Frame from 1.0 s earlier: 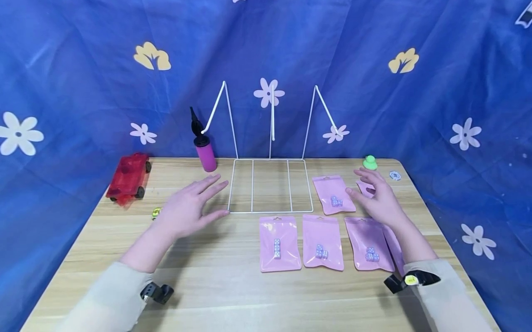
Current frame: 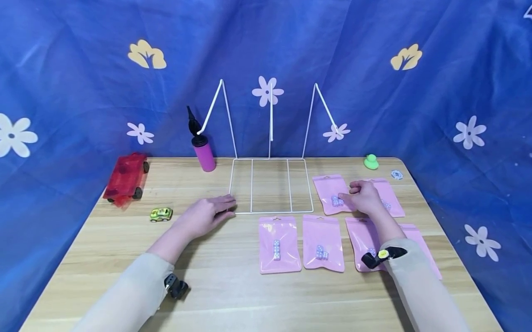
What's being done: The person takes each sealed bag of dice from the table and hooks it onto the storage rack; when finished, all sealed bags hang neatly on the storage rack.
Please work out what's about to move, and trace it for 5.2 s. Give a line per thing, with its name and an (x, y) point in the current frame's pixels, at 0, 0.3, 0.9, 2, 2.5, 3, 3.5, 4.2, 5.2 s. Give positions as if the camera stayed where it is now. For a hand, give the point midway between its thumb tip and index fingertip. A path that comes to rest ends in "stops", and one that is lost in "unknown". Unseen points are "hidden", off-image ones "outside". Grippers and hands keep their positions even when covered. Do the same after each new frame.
pink sealed bag of dice: (332, 195) (332, 196) (338, 190) (349, 178) (342, 165) (336, 161) (328, 146) (322, 130) (319, 125)
right hand: (332, 190) (331, 190) (339, 191) (351, 182) (344, 170) (339, 165) (328, 150) (323, 133) (351, 142)

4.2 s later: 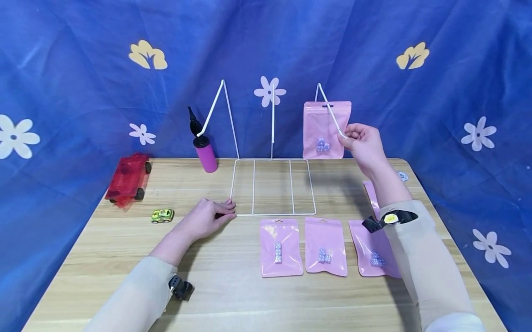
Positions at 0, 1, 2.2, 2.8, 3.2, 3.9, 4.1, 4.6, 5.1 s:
pink sealed bag of dice: (372, 196) (372, 196) (386, 201) (388, 201) (388, 196) (392, 186) (387, 186) (373, 185) (349, 179)
right hand: (326, 134) (355, 144) (385, 197) (388, 198) (389, 195) (393, 190) (388, 189) (376, 189) (351, 183)

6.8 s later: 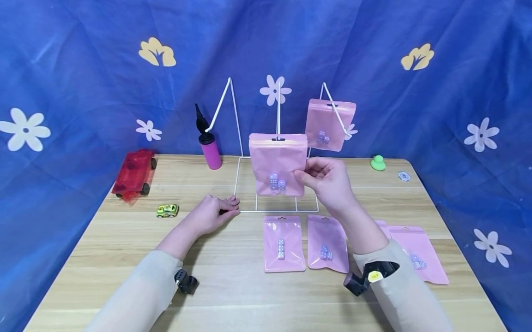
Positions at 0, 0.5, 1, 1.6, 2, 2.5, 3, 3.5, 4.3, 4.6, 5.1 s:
pink sealed bag of dice: (278, 165) (277, 157) (277, 141) (278, 129) stops
pink sealed bag of dice: (416, 254) (416, 254) (416, 254) (416, 254) (416, 254) (416, 254) (416, 254) (416, 254) (417, 253) (415, 255) (427, 249)
left hand: (225, 210) (225, 210) (225, 210) (225, 211) (225, 210) (219, 197) (192, 147) (194, 130) (197, 131) stops
right hand: (282, 172) (278, 163) (278, 147) (279, 135) (284, 138) (310, 164) (355, 196) (395, 217) (420, 244) (417, 248) (431, 246)

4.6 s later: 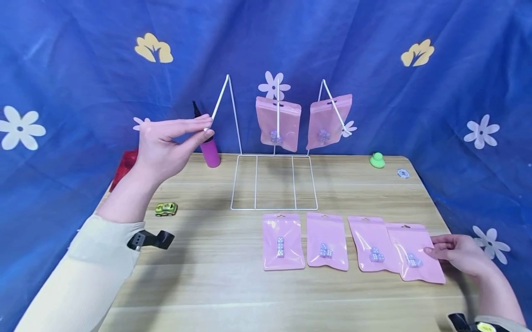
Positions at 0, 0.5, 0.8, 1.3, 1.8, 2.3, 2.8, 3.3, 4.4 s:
pink sealed bag of dice: (415, 253) (427, 246) (435, 234) (432, 201) (395, 183) (352, 178) (315, 171) (277, 165) (211, 158)
left hand: (195, 129) (196, 129) (196, 128) (195, 130) (196, 129) (195, 130) (196, 127) (177, 132) (148, 146)
right hand: (416, 246) (430, 243) (437, 235) (437, 204) (402, 183) (357, 177) (320, 172) (283, 165) (218, 156)

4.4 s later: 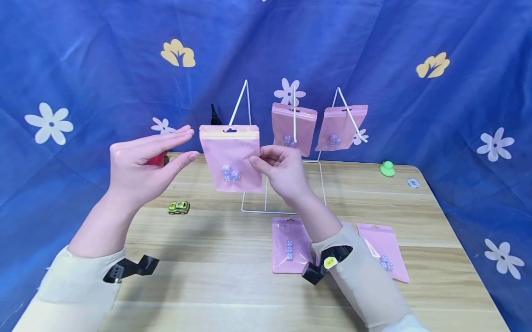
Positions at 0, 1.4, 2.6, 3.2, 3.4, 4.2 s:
pink sealed bag of dice: (232, 159) (237, 134) (241, 123) stops
left hand: (177, 146) (217, 181) (236, 209) stops
right hand: (236, 158) (239, 134) (241, 123) (247, 130) (255, 140) (334, 201)

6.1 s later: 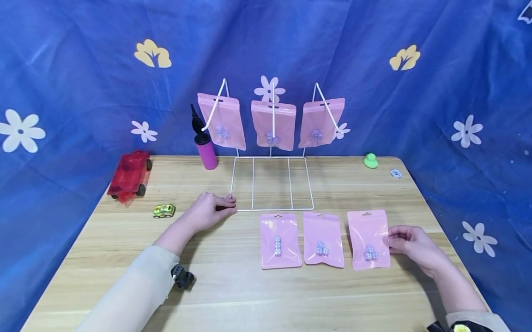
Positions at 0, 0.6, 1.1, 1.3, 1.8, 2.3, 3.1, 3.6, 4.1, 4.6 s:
pink sealed bag of dice: (369, 240) (374, 213) (369, 185) (364, 177) (345, 163) (335, 156) (329, 144) (327, 140) stops
right hand: (371, 240) (378, 218) (374, 191) (367, 180) (349, 166) (338, 159) (330, 146) (334, 149) (338, 188) (335, 222)

